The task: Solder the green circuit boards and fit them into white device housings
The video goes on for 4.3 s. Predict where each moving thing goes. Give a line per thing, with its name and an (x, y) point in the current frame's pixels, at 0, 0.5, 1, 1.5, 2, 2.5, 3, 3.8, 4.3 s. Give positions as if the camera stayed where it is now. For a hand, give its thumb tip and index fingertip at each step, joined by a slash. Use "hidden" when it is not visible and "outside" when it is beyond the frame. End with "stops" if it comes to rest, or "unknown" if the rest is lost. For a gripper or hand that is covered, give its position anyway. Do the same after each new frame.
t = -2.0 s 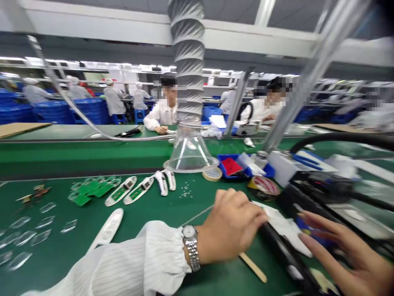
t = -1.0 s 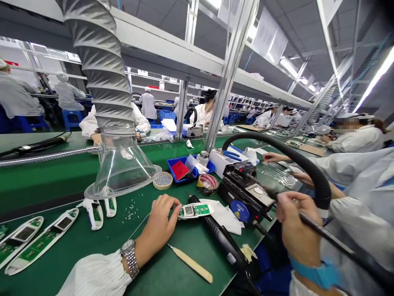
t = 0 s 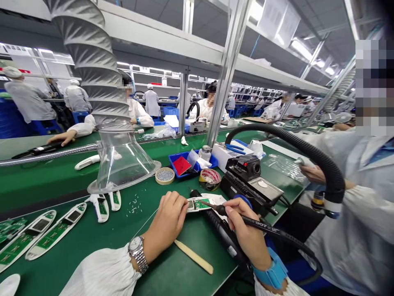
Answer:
black soldering iron: (240, 217) (236, 217) (235, 218) (236, 218) (236, 218) (236, 218) (250, 204) (244, 202) (243, 203)
right hand: (227, 204)/(224, 209) (224, 206)/(222, 209) (224, 207)/(222, 210) (224, 208)/(223, 209) (224, 208)/(222, 209) (223, 208)/(222, 209) (238, 191)/(234, 200) (227, 192)/(224, 201) (226, 193)/(224, 202)

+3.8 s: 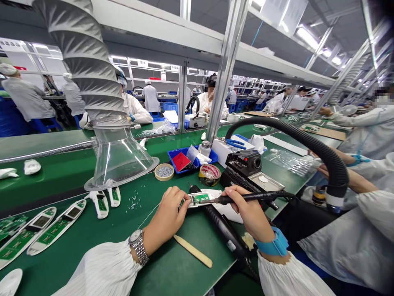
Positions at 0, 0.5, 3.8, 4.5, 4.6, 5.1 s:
white device housing with green circuit board: (199, 198) (200, 198) (199, 202) (175, 209) (163, 222) (162, 228)
black soldering iron: (243, 197) (243, 198) (266, 165) stops
thin solder wire: (148, 216) (150, 218) (173, 269) stops
left hand: (188, 199)/(189, 204) (190, 201)/(191, 206) (169, 239)/(172, 237) (171, 236)/(177, 223) (168, 236)/(177, 224) (167, 236)/(176, 222)
right hand: (226, 188)/(224, 196) (225, 188)/(223, 197) (215, 207)/(213, 190) (178, 219)/(179, 205) (167, 227)/(169, 216) (168, 240)/(165, 216)

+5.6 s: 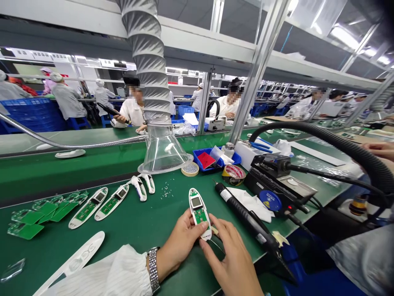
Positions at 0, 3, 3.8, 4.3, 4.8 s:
white device housing with green circuit board: (199, 214) outside (364, 239) (365, 243) outside
white housing front cover: (73, 263) (389, 246) (380, 255) (386, 269) (370, 245)
left hand: (213, 222)/(208, 214) outside (391, 247)/(391, 254) (388, 248)/(388, 256) outside
right hand: (206, 238)/(208, 216) (369, 227)/(359, 225) (355, 242)/(346, 240) (368, 250)/(355, 247) (354, 226)/(345, 225)

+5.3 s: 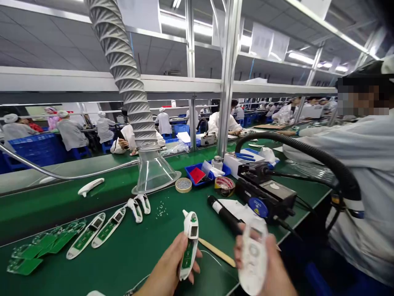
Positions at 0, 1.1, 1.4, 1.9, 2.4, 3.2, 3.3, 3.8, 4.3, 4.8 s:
white device housing with green circuit board: (189, 244) (176, 236) (185, 250) (183, 251) (176, 249) (165, 240) (162, 241) (139, 241) (148, 240) (144, 239)
white housing front cover: (253, 259) (181, 235) (189, 252) (186, 252) (178, 246) (166, 238) (163, 239) (136, 240) (143, 241) (139, 239)
black electric screwdriver: (227, 215) (227, 215) (227, 215) (227, 215) (227, 215) (227, 215) (235, 226) (236, 232) (234, 212) (190, 195)
left hand: (189, 233)/(200, 243) (182, 250)/(180, 224) (191, 272)/(193, 243) (187, 277)/(190, 254) (187, 253)/(188, 252) (173, 231)/(176, 235) (171, 232)/(173, 236) (146, 240)/(147, 236) (153, 234)/(155, 228) (153, 229)/(152, 232)
right hand: (267, 234)/(242, 228) (173, 237)/(180, 224) (199, 210)/(183, 214) (194, 204)/(179, 222) (196, 213)/(184, 213) (228, 244)/(220, 232) (235, 238)/(227, 227) (238, 227)/(222, 230) (217, 199)/(219, 190) (171, 193)/(176, 186)

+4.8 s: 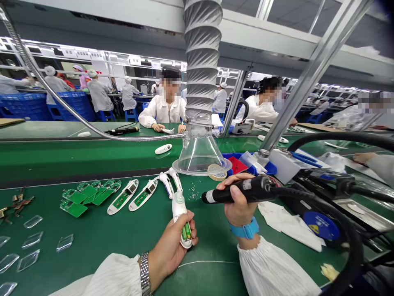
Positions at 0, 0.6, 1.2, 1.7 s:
black electric screwdriver: (243, 191) (296, 251) (297, 253) hidden
left hand: (192, 213)/(191, 216) (201, 222)/(195, 218) (201, 221)/(195, 218) (195, 215)/(195, 218)
right hand: (233, 186)/(239, 178) (333, 257)/(313, 228) (345, 269)/(319, 233) unknown

